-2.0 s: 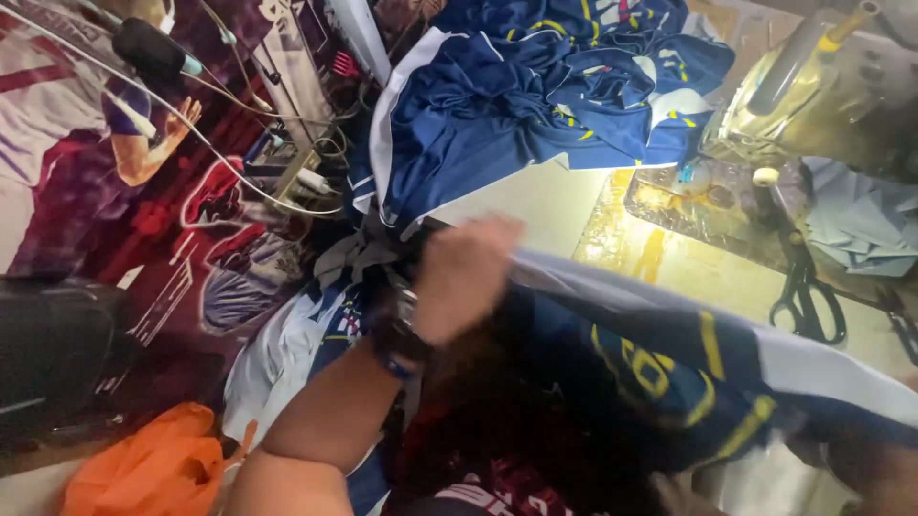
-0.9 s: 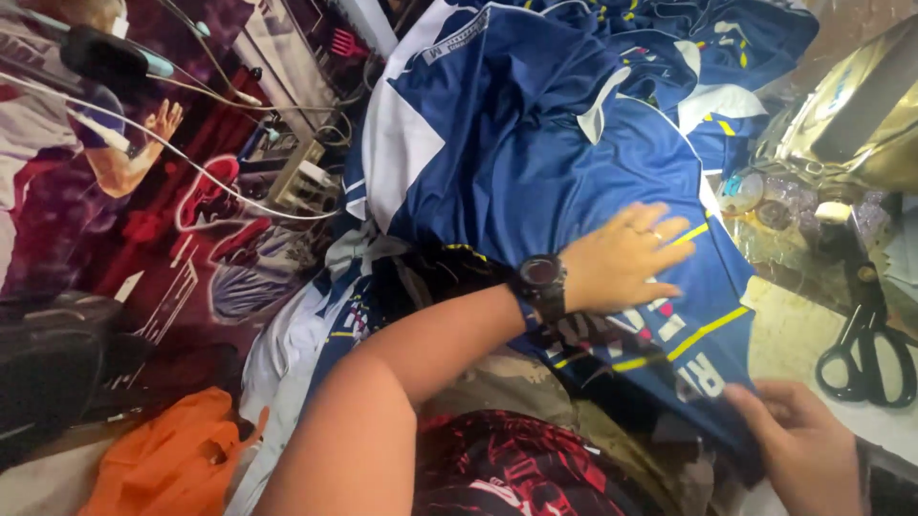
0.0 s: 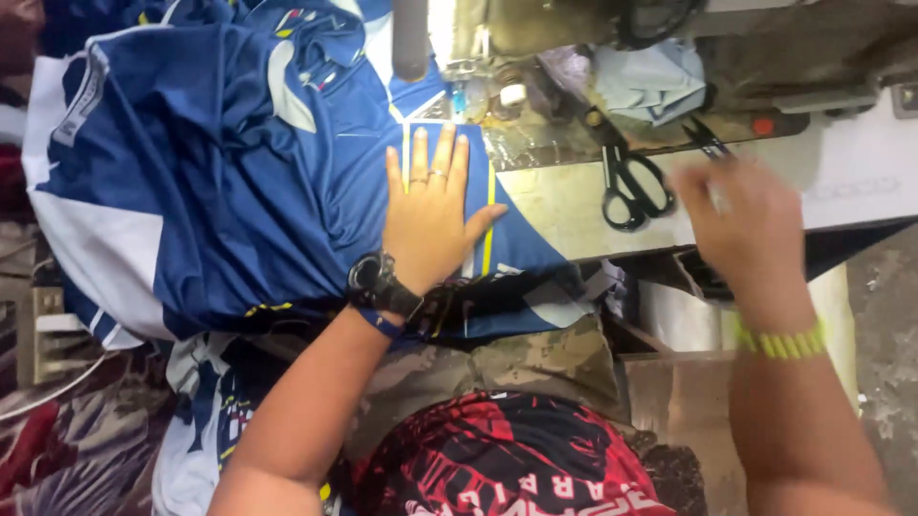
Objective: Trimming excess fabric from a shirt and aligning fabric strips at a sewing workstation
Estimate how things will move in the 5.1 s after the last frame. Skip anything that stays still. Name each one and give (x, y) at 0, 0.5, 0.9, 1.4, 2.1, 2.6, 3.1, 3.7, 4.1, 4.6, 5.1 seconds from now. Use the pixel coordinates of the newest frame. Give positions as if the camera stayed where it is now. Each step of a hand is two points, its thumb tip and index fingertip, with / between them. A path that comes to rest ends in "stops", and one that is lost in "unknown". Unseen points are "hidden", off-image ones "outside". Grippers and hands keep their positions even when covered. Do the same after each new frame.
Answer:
blue and white sports jersey: (273, 193) (270, 192) (275, 227) stops
blue fabric strip with pale back: hidden hidden hidden (446, 197) (401, 206) (393, 206) (360, 483) (412, 399) (408, 413) (431, 399) (599, 312)
blue fabric strip with pale back: hidden hidden hidden hidden hidden (310, 207) hidden hidden hidden (344, 455) (407, 506)
left hand: (505, 208)/(462, 139) (496, 267)/(477, 219) (500, 279)/(500, 250) (306, 221)/(306, 202) (536, 205)/(524, 202) (178, 264)/(166, 264) (153, 438)/(44, 452) (388, 419)/(394, 411) (406, 415)/(396, 425) (355, 418)/(346, 427) (308, 400)/(296, 379)
right hand: (681, 177)/(691, 184) (692, 57)/(686, 61) (663, 108)/(669, 122) (585, 500)/(578, 500) (594, 198)/(594, 194) (585, 178)/(602, 171) (687, 248)/(673, 239) (435, 398)/(441, 393) (424, 420)/(425, 405) (445, 369)/(443, 358) (655, 194)/(661, 165)

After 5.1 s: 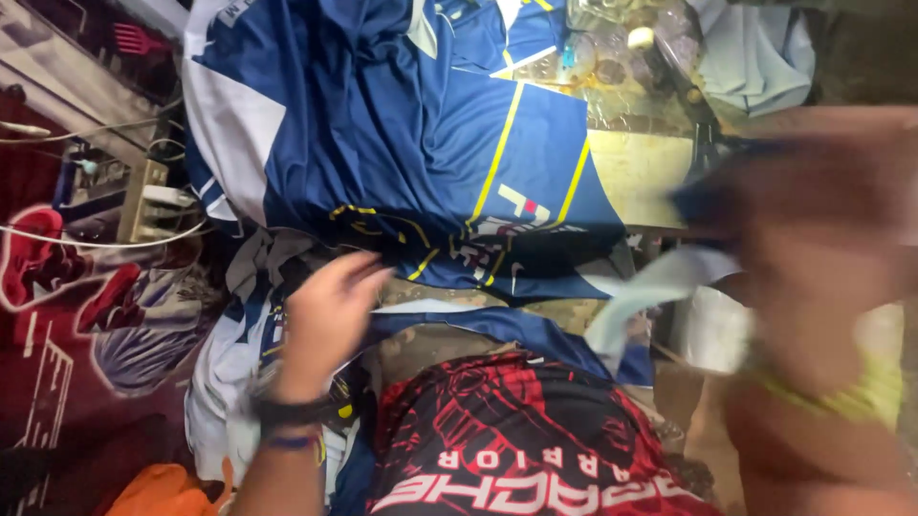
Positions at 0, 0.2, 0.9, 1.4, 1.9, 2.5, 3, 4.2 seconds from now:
blue fabric strip with pale back: (688, 244) (556, 223) (558, 210) (584, 260) (571, 229) (565, 236) (558, 228) (554, 194)
left hand: (383, 287)/(372, 270) (546, 211)/(546, 183) (539, 185)/(542, 165) (549, 242)/(574, 237) (564, 191)/(582, 177) (541, 198)/(573, 187) (538, 211)/(565, 209) (549, 114)/(556, 104)
right hand: (780, 125)/(791, 99) (579, 185)/(592, 158) (577, 200)/(581, 168) (676, 124)/(687, 120) (555, 249)/(552, 238) (746, 396)/(707, 376) (542, 254)/(535, 239) (552, 225)/(551, 225)

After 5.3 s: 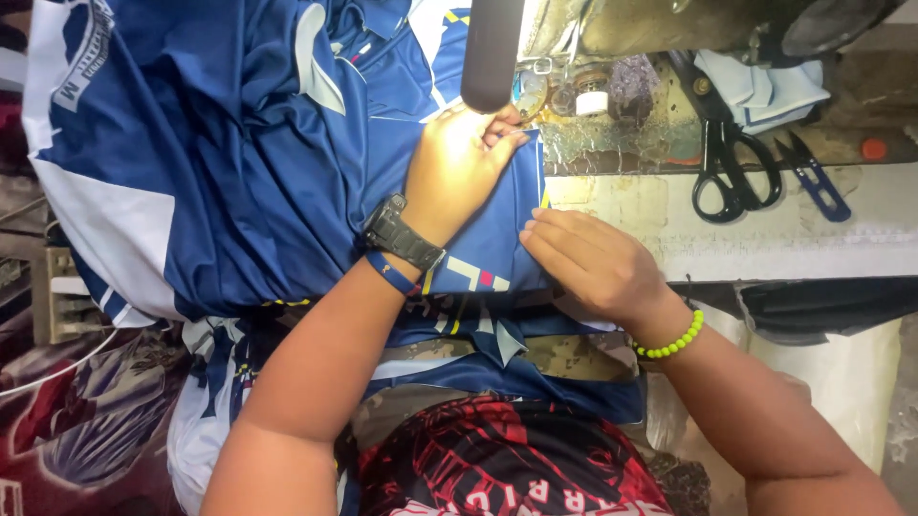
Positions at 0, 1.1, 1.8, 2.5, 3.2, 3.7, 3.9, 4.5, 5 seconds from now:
blue and white sports jersey: (287, 172) (285, 172) (283, 173) (293, 176) (288, 172) (301, 164) (282, 171) (288, 194) (288, 194)
blue fabric strip with pale back: (531, 201) (508, 220) (501, 222) (506, 231) (505, 264) (474, 284) (474, 284) (498, 341) (507, 361)
left hand: (522, 135)/(519, 121) (521, 192)/(515, 146) (517, 169)/(513, 109) (516, 160)/(522, 104) (516, 162)/(506, 124) (500, 219)/(483, 204) (466, 210)/(457, 224) (525, 455)/(507, 443) (495, 388)/(496, 368)
right hand: (542, 252)/(520, 240) (514, 203)/(523, 149) (522, 172)/(514, 122) (711, 142)/(718, 116) (846, 194)/outside (512, 314)/(534, 230) (502, 333)/(520, 247) (533, 347)/(529, 346) (536, 369)/(563, 384)

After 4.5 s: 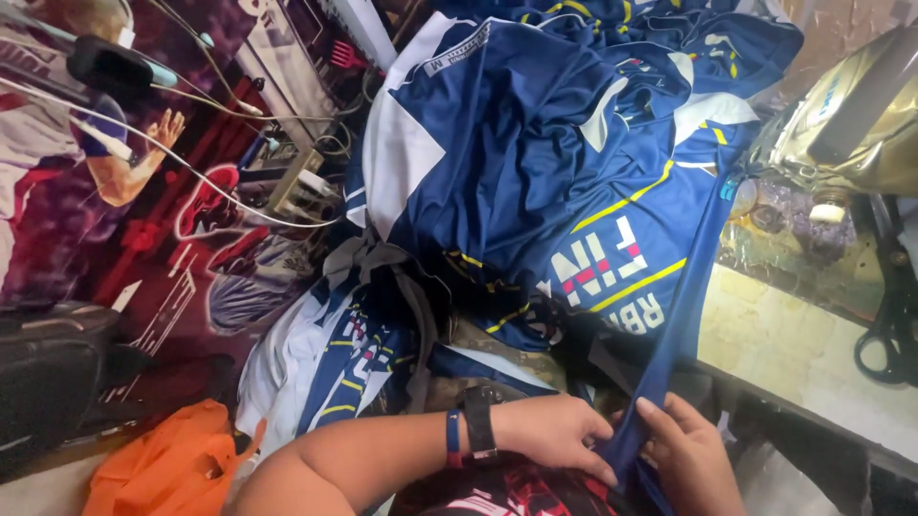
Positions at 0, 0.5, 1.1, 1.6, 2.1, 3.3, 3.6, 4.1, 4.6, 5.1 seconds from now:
blue and white sports jersey: (538, 179) (538, 179) (538, 179) (538, 179) (542, 172) (548, 172) (553, 167) (570, 149) (577, 128) (537, 159)
blue fabric strip with pale back: (667, 351) (686, 361) (704, 345) (738, 311) (794, 288) (734, 258) (738, 235) (732, 237) (718, 257) (709, 262)
left hand: (616, 478)/(594, 466) (616, 405)/(614, 395) (672, 340)/(673, 362) (699, 341)/(686, 354) (661, 349)/(703, 326) (698, 277)/(700, 241) (690, 273)/(707, 246) (701, 221)/(706, 196) (715, 184)/(730, 164) (624, 233)/(635, 165)
right hand: (644, 401)/(637, 400) (653, 413)/(674, 438) (615, 455)/(646, 477) (751, 338)/(757, 331) (779, 285)/(757, 265) (690, 331)/(685, 309) (678, 330)/(683, 307) (708, 273)/(700, 253) (714, 238)/(723, 227) (716, 267)/(715, 260)

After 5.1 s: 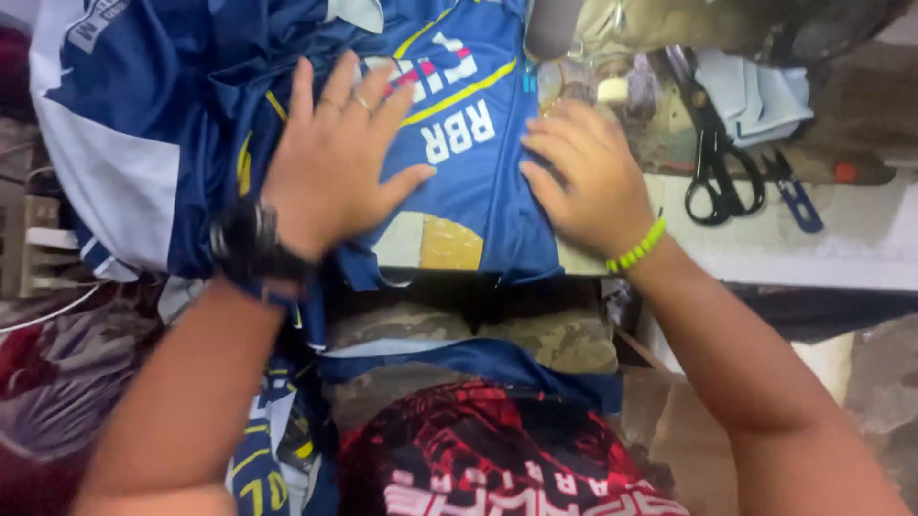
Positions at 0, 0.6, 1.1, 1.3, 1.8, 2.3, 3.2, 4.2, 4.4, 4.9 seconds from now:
blue and white sports jersey: (273, 136) (300, 154) stops
blue fabric strip with pale back: (509, 201) (514, 252) (534, 281) (531, 265) (528, 261) (492, 223) (515, 229) (469, 160) (531, 226) (516, 225)
left hand: (432, 181)/(411, 94) (467, 314)/(459, 337) (523, 273)/(541, 290) (521, 272)/(535, 286) (532, 267)/(533, 284) (486, 237)/(499, 271) (501, 256)/(514, 269) (448, 165)/(453, 195) (532, 276)/(529, 297) (509, 281)/(517, 293)
right hand: (539, 182)/(536, 174) (488, 424)/(515, 413) (520, 445)/(542, 448) (514, 487)/(566, 473) (531, 464)/(555, 435) (563, 244)/(560, 219) (536, 267)/(538, 229) (563, 239)/(570, 224) (561, 238)/(569, 222) (579, 226)/(578, 210)

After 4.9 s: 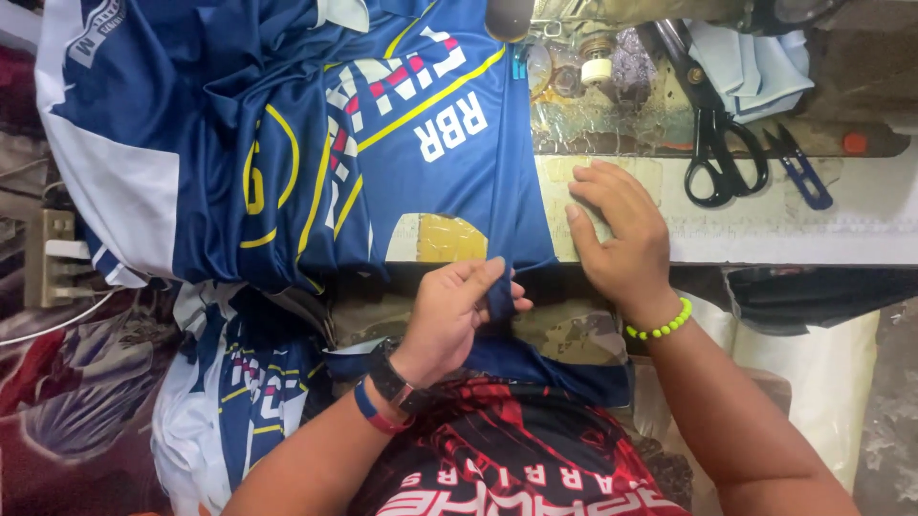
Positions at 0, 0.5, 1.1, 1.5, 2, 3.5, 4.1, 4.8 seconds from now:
blue and white sports jersey: (287, 151) (287, 151) (273, 148) (275, 146) (285, 150) (284, 121) (279, 117) (313, 136)
blue fabric strip with pale back: (509, 208) (521, 211) (614, 162) (519, 177) (513, 195) (513, 181) (516, 190) (527, 219)
left hand: (505, 264)/(514, 276) (529, 274)/(530, 292) (540, 281)/(546, 236) (531, 265)/(514, 246) (524, 168)/(512, 136) (499, 110)/(497, 95) (491, 129)/(508, 116) (495, 300)/(496, 319)
right hand: (570, 204)/(569, 188) (565, 201)/(567, 175) (609, 145)/(583, 135) (538, 242)/(517, 218) (550, 246)/(525, 231) (532, 193)/(517, 173) (535, 238)/(530, 228) (520, 389)/(533, 378)

